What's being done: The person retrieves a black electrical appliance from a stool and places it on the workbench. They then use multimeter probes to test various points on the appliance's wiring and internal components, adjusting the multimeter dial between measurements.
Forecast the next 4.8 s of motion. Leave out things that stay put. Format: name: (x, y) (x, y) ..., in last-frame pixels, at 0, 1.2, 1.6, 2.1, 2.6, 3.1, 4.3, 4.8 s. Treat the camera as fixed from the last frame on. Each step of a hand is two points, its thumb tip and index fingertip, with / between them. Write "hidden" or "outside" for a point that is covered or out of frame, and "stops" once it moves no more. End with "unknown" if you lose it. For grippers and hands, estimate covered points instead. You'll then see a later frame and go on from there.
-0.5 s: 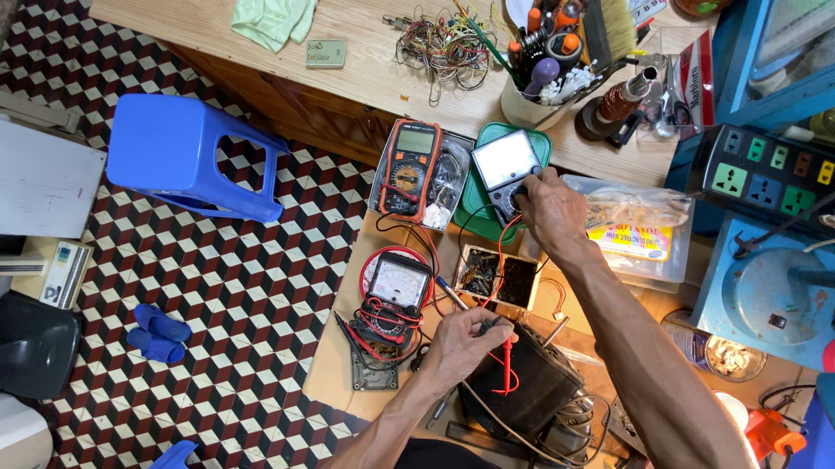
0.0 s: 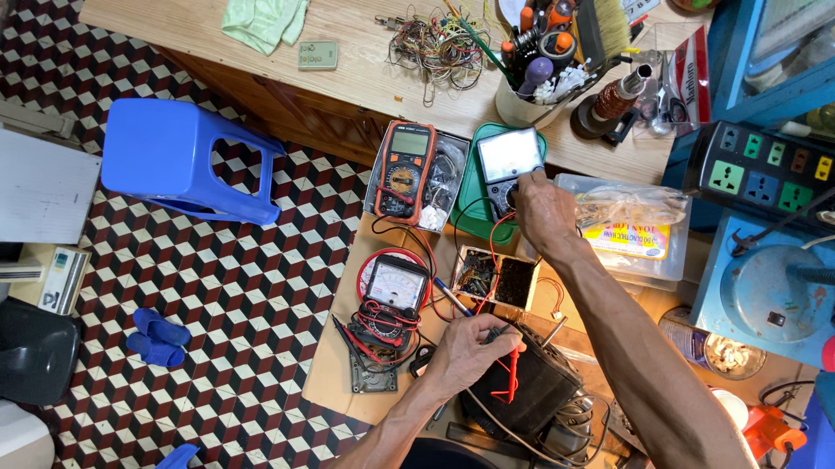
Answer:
black power plug with cord: (493, 335) (495, 333) (501, 359) (501, 365) (500, 364) (505, 366) (484, 331) (483, 328)
red and black multimeter probes: (514, 365) (512, 367) (512, 391) (510, 393) (508, 392) (510, 394) (494, 361) (493, 356)
left hand: (514, 340)/(514, 338) (514, 343)/(515, 337) (524, 372)/(519, 358) (520, 377)/(513, 362) (517, 379)/(512, 362) (522, 381)/(515, 369) (501, 338)/(495, 335) (498, 335)/(493, 328)
right hand: (511, 189)/(522, 186) (548, 308)/(540, 297) (535, 362)/(523, 347) (529, 362)/(521, 350) (530, 362)/(521, 349) (534, 365)/(523, 353) (508, 330)/(499, 326) (506, 327)/(498, 325)

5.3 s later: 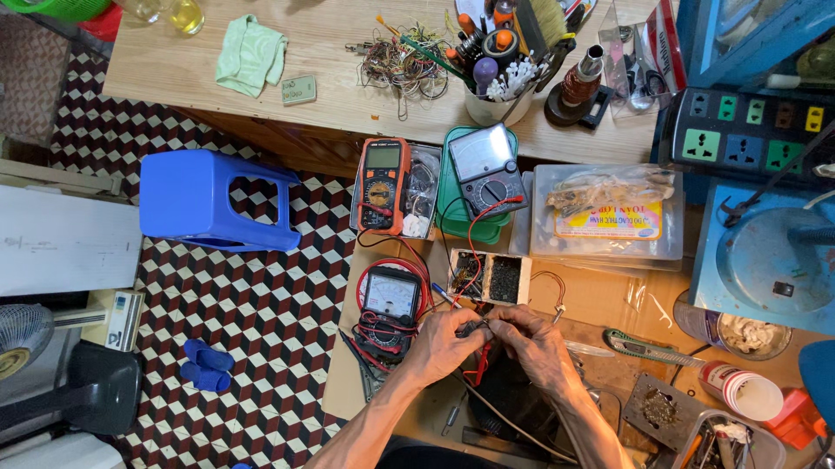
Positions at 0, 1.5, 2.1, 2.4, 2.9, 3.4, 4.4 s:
black power plug with cord: (470, 327) (470, 330) (469, 333) (469, 333) (469, 334) (470, 334) (428, 383)
red and black multimeter probes: (484, 356) (485, 360) (486, 362) (486, 362) (485, 362) (486, 364) (647, 312)
left hand: (484, 333)/(482, 331) (486, 337)/(484, 330) (486, 340)/(484, 335) (486, 340)/(484, 334) (488, 340)/(484, 336) (489, 340)/(486, 336) (408, 329)/(418, 339)
right hand: (496, 325)/(488, 323) (498, 328)/(490, 323) (499, 330)/(491, 326) (499, 330)/(491, 326) (500, 331)/(491, 326) (500, 330)/(491, 325) (639, 303)/(626, 307)

